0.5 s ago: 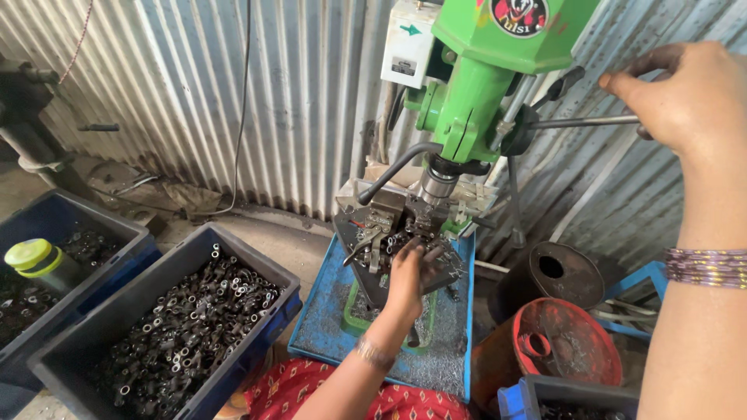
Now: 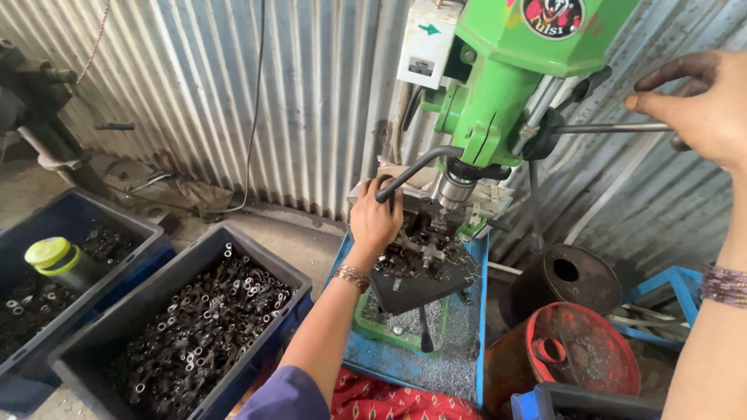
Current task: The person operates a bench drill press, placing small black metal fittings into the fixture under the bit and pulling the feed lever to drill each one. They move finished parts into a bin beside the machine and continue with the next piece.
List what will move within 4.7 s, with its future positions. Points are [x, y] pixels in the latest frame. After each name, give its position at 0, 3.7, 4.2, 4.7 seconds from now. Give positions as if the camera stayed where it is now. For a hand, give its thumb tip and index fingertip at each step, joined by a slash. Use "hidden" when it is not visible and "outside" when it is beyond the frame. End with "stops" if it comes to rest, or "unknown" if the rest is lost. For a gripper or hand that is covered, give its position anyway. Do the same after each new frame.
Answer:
drill press feed lever: [613, 127] hidden [556, 202] [553, 208]
metal toggle clamp: [409, 243] hidden [414, 252] [417, 258]
left hand: [398, 192]/[388, 182] [419, 199]/[407, 200] [417, 207]/[405, 204] [415, 209]/[402, 210]

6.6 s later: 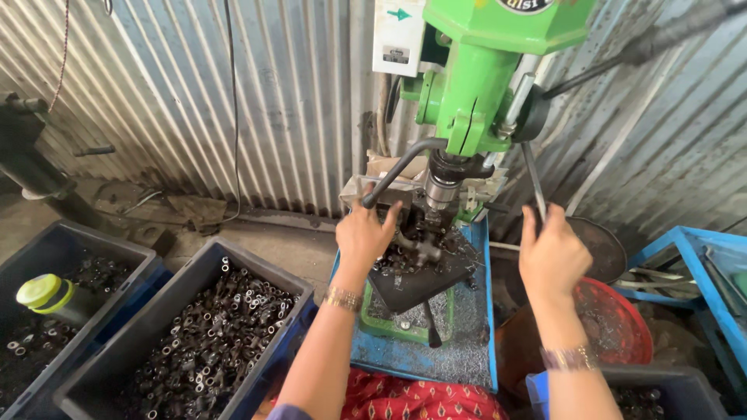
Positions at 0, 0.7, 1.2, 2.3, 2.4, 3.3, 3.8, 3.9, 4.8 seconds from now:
drill press feed lever: [535, 181] [599, 100] [597, 96] [594, 94] [593, 94] [604, 93] [611, 93] [615, 94] [561, 167]
metal toggle clamp: [405, 240] [380, 242] [380, 242] [380, 242] [380, 242] [380, 242] [409, 240] stops
small black metal fitting: [431, 230] [432, 224] [580, 348] hidden hidden hidden hidden hidden hidden
small black metal fitting: hidden hidden hidden [439, 245] [435, 238] [435, 231] [437, 225] stops
left hand: [398, 204]/[369, 182] [426, 233]/[407, 225] [539, 324]/[531, 300] [436, 244]/[440, 240] [423, 240]/[431, 233] [424, 237]/[425, 233] [400, 203]/[377, 174] [400, 201]/[381, 176] [388, 193]/[388, 181]
right hand: [527, 208]/[547, 212] [660, 33]/[686, 41] [663, 38]/[678, 47] [658, 40]/[671, 46] [658, 40]/[672, 46] [670, 35]/[684, 39] [687, 31]/[676, 46] [687, 36]/[679, 56] [585, 202]/[588, 213]

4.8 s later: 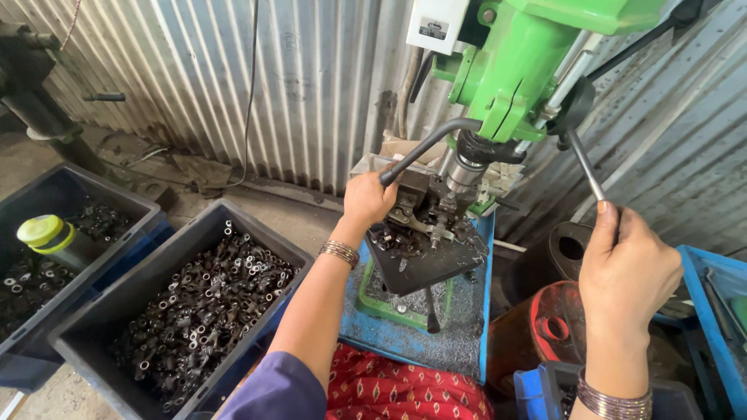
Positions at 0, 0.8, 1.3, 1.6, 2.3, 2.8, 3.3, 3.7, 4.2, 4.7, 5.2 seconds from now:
drill press feed lever: [586, 167] [582, 166] [565, 178] [557, 178] [560, 179] [560, 177] stops
left hand: [399, 174]/[399, 162] [403, 174]/[397, 169] [403, 172]/[394, 178] [402, 173]/[397, 171] [404, 175]/[398, 169] [405, 175]/[388, 188] [404, 176]/[387, 192] [404, 176]/[388, 189] [404, 177]/[390, 189] [403, 178]/[385, 198] [403, 176]/[384, 198]
right hand: [606, 205]/[606, 218] [602, 203]/[608, 238] [560, 216]/[578, 228] [550, 213]/[566, 220] [554, 212]/[568, 219] [553, 209]/[567, 216] [551, 208]/[564, 215] [549, 208]/[563, 214] stops

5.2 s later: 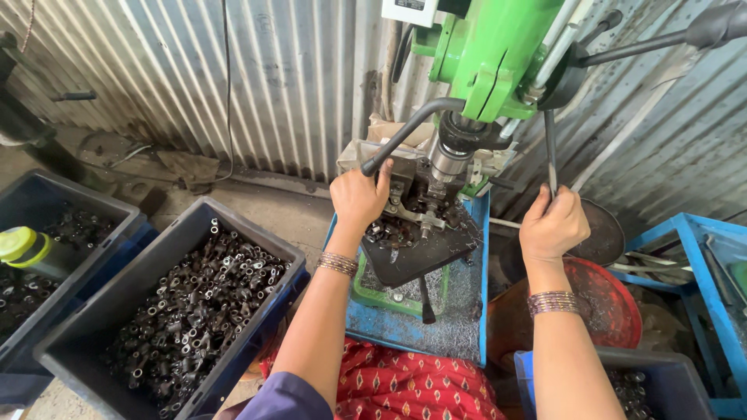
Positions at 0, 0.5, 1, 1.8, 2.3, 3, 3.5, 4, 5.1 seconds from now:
drill press feed lever: [551, 152] [551, 151] [549, 150] [565, 147] [646, 60] [641, 51] stops
metal toggle clamp: [407, 213] [408, 212] [407, 212] [387, 212] [377, 214] stops
small black metal fitting: [434, 199] [434, 199] [434, 199] [434, 199] [434, 199] [433, 228] [624, 370] hidden hidden
left hand: [391, 162]/[372, 186] [391, 161]/[372, 185] [390, 161]/[373, 184] [368, 172]/[356, 172] [424, 223]/[433, 216] [439, 241]/[422, 212] [555, 331]/[551, 288] [444, 234]/[456, 210] [470, 232]/[469, 226]
right hand: [544, 183]/[558, 188] [543, 181]/[556, 185] [540, 180]/[555, 183] [578, 184]/[592, 214] outside/[742, 27] outside/[723, 30] outside/[716, 27] [738, 21]/[724, 15] outside

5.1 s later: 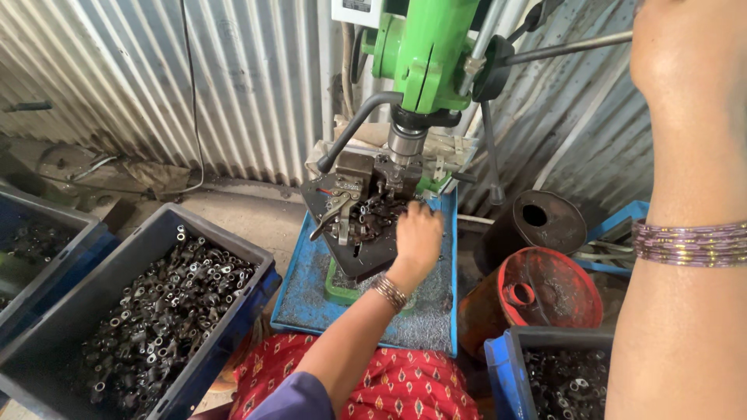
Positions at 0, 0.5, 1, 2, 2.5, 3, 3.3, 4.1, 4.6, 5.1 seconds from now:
drill press feed lever: [572, 48] [575, 47] [575, 48] [581, 52] [523, 129] [516, 136] [505, 136] [502, 134] stops
metal toggle clamp: [337, 213] [337, 213] [337, 213] [372, 208] stops
small black metal fitting: [425, 208] [451, 229] [391, 201] [396, 192] stops
left hand: [435, 228]/[434, 222] [444, 225]/[443, 222] [387, 200]/[387, 195] [358, 167]/[343, 144] [356, 157]/[351, 149] [358, 158]/[355, 149] [357, 158]/[355, 152] [354, 159]/[348, 149] [353, 158]/[341, 169] [353, 158]/[339, 176]
right hand: [666, 4]/[664, 14] outside outside/[661, 9] outside/[658, 28] [548, 168]/[566, 153] [506, 159]/[528, 180] [501, 154]/[510, 161] [502, 156]/[510, 151] stops

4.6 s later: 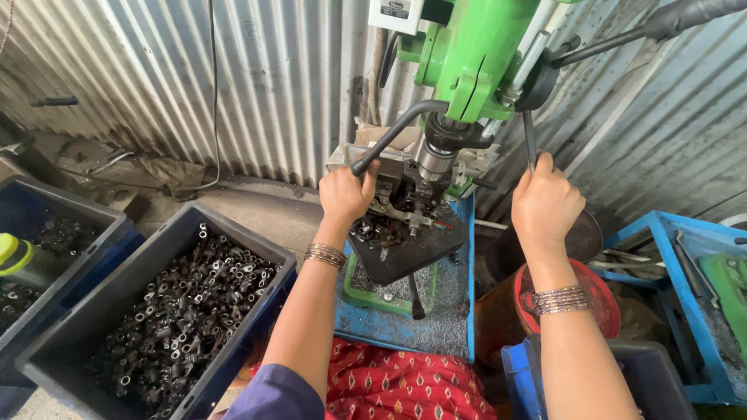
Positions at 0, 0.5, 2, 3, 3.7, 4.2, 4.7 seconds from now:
drill press feed lever: [530, 140] [530, 139] [529, 139] [528, 137] [582, 101] [607, 69] [600, 64]
metal toggle clamp: [396, 212] [396, 213] [396, 213] [393, 214] [364, 215] stops
small black metal fitting: [423, 198] [423, 198] [423, 198] [423, 198] [423, 198] [413, 213] hidden
left hand: [378, 163]/[364, 173] [377, 162]/[362, 179] [377, 163]/[371, 155] [375, 163]/[370, 151] [402, 237]/[393, 219] [403, 220]/[413, 205] [543, 336]/[536, 305]
right hand: [528, 168]/[539, 162] [527, 168]/[539, 158] [526, 164]/[539, 150] [521, 158]/[539, 140] [606, 100]/[642, 115] [643, 23]/[670, 32] [635, 18]/[664, 11]

